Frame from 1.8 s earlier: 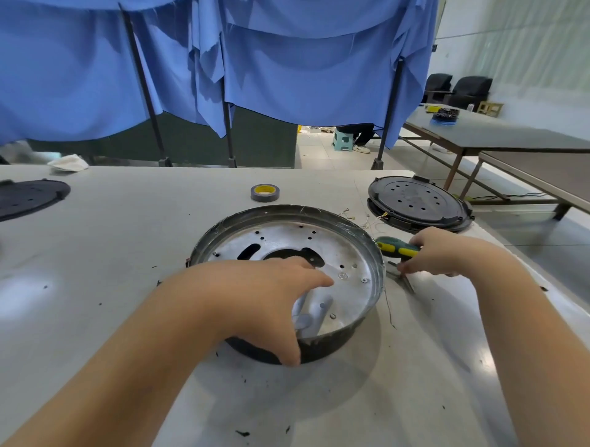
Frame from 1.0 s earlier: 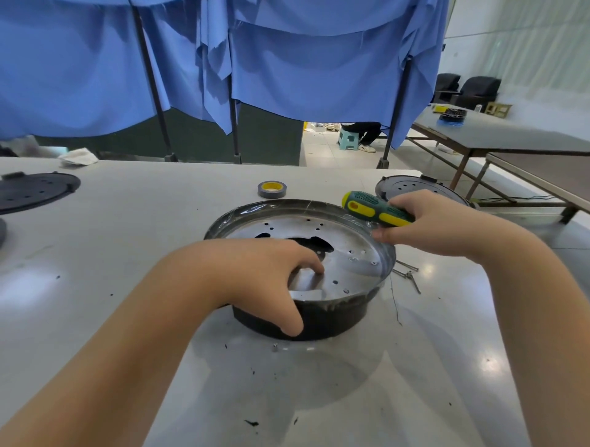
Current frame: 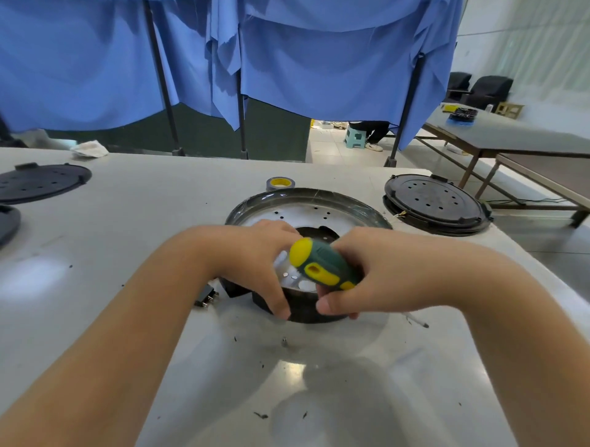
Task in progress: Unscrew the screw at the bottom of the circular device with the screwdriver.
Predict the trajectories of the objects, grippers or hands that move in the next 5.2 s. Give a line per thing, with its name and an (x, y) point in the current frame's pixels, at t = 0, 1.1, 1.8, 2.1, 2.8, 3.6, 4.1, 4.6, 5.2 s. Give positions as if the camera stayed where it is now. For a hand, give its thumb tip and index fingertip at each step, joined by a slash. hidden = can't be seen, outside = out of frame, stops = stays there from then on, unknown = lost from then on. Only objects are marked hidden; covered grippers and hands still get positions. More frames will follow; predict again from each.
green and yellow screwdriver: (343, 278) (285, 324) (453, 263) (460, 274) (409, 248) (420, 242) (414, 192) (390, 211) (404, 190)
round metal base plate: (309, 238) (311, 240) (312, 242) (312, 242) (301, 242) (303, 258) stops
black plastic ring housing: (306, 309) (237, 285) (312, 313) (315, 316) (300, 316) (299, 338) stops
left hand: (292, 319)/(322, 264) (277, 299)/(296, 271) (369, 296)/(364, 282) (374, 293)/(376, 279) (336, 300)/(353, 299) (359, 328)/(361, 313) (354, 329)/(359, 319) (353, 330)/(362, 323) (346, 327)/(358, 320)
right hand: (311, 302)/(320, 297) (285, 331)/(291, 331) (416, 263)/(416, 256) (427, 269)/(428, 259) (369, 232)/(375, 233) (363, 215)/(365, 215) (405, 126)/(403, 150) (367, 158)/(379, 171) (366, 157)/(400, 179)

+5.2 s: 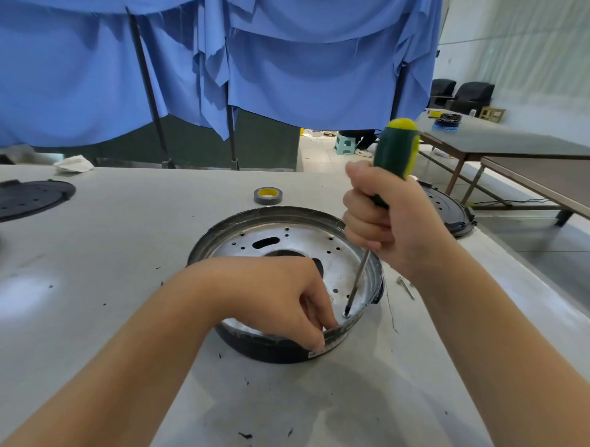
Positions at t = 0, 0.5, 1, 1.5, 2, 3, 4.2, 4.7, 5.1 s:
green and yellow screwdriver: (380, 201) (357, 222) (370, 234) (381, 232) (378, 243) (354, 228) stops
left hand: (329, 339)/(342, 331) (331, 340)/(343, 330) (330, 339)/(341, 328) (367, 278)/(360, 276) (368, 269)/(384, 269) (359, 271)/(357, 267) (363, 273)/(354, 266) (359, 263)/(366, 262) (365, 271)/(357, 263)
right hand: (342, 169)/(375, 191) (323, 176)/(339, 163) (403, 112)/(365, 183) (421, 125)/(388, 181) (423, 108)/(390, 193) (362, 200)/(345, 172) (352, 211)/(339, 179) (357, 207)/(339, 172) (360, 217)/(338, 178)

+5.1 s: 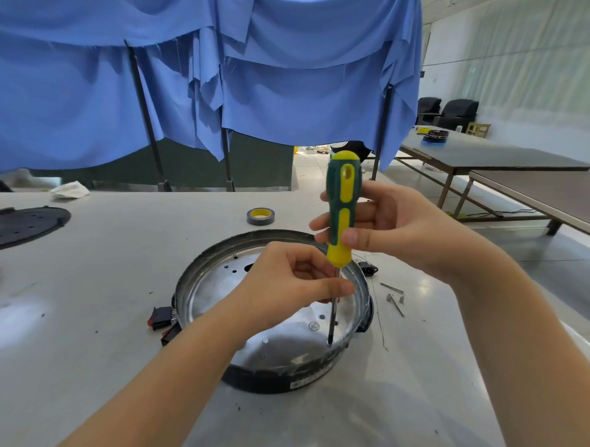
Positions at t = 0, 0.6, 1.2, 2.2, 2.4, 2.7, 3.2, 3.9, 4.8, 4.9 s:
left hand: (350, 291)/(341, 284) (350, 297)/(340, 291) (349, 296)/(343, 293) (350, 296)/(350, 288) (341, 290)/(354, 284) (348, 299)/(341, 294) (345, 294)/(351, 285) (342, 292)/(353, 282) (349, 288)/(348, 287) (351, 293)/(344, 287)
right hand: (341, 240)/(321, 203) (329, 245)/(322, 224) (335, 254)/(314, 212) (330, 257)/(319, 216) (343, 260)/(320, 206) (334, 260)/(311, 215) (344, 256)/(320, 201) (338, 252)/(319, 191) (333, 238)/(317, 194) (327, 245)/(313, 205)

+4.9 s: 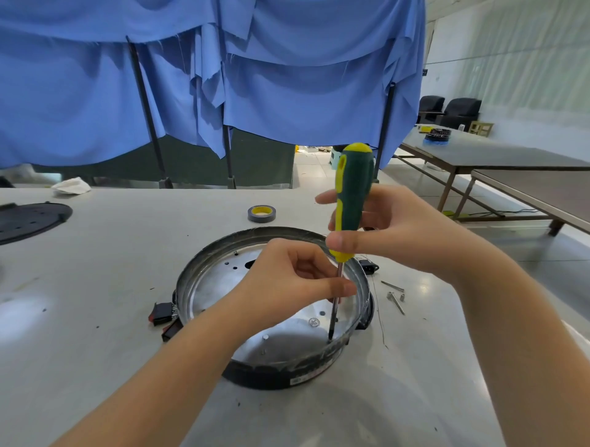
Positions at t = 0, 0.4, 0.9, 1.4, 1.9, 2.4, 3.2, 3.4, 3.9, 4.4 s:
green and yellow screwdriver: (342, 247) (338, 242) (357, 222) (349, 232) (346, 233) (348, 226) (336, 240) stops
left hand: (352, 290)/(345, 284) (350, 286)/(346, 284) (329, 332)/(340, 326) (329, 327)/(338, 331) (331, 327)/(337, 331) (336, 328)/(341, 327) (316, 337)/(345, 316) (317, 338)/(345, 319) (329, 329)/(347, 316) (339, 309)/(346, 306)
right hand: (328, 242)/(314, 201) (337, 238)/(322, 199) (352, 215)/(343, 177) (341, 227)/(334, 193) (336, 229)/(331, 192) (340, 218)/(337, 180) (331, 237)/(321, 196) (333, 243)/(321, 200) (334, 242)/(319, 202) (329, 245)/(315, 212)

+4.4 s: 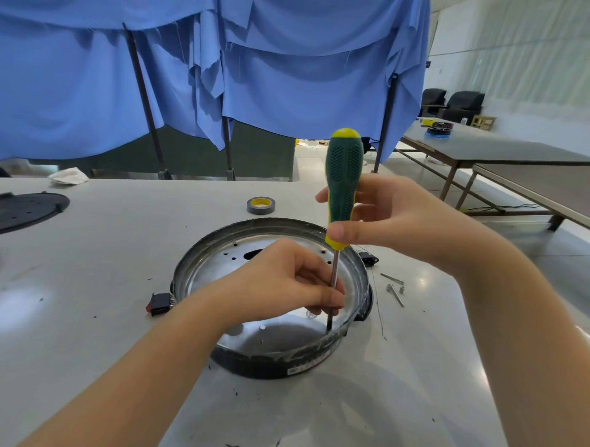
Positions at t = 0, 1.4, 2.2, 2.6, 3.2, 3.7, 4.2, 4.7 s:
green and yellow screwdriver: (337, 235) (340, 235) (339, 234) (339, 233) (334, 234) (338, 234) (355, 210) (362, 212)
left hand: (339, 300)/(345, 297) (346, 287)/(343, 276) (338, 280)/(346, 274) (344, 285)/(340, 276) (342, 284)/(339, 277) (341, 277)/(342, 280) (329, 325)/(342, 326) (332, 319)/(335, 323)
right hand: (329, 235)/(315, 201) (332, 238)/(320, 197) (340, 234)/(316, 185) (330, 243)/(313, 205) (333, 238)/(316, 188) (335, 226)/(321, 181) (356, 198)/(347, 152) (356, 199)/(353, 157)

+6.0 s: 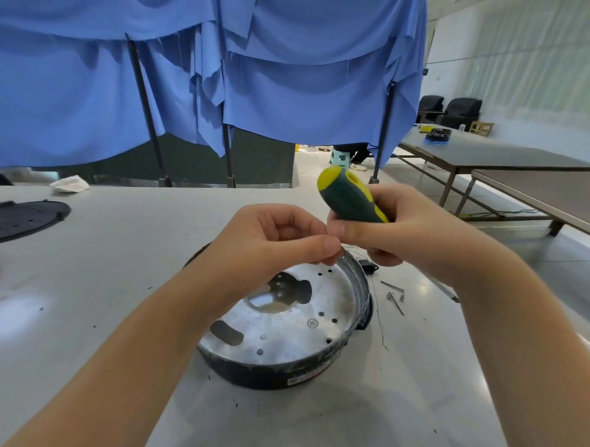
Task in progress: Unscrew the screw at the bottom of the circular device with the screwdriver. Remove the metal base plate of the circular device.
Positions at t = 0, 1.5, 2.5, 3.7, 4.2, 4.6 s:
green and yellow screwdriver: (380, 218) (409, 266) (419, 253) (386, 257) (347, 250) (344, 251)
round metal base plate: (275, 294) (272, 286) (290, 220) (276, 223) (220, 207) (194, 227)
left hand: (339, 248)/(339, 239) (328, 344)/(316, 335) (307, 268)/(308, 260) (201, 249)/(204, 256) (155, 243)/(165, 250) (156, 240)/(162, 249)
right hand: (327, 234)/(329, 231) (398, 287)/(402, 276) (374, 210)/(367, 229) (349, 213)/(353, 228) (313, 251)/(321, 257) (315, 256)/(320, 258)

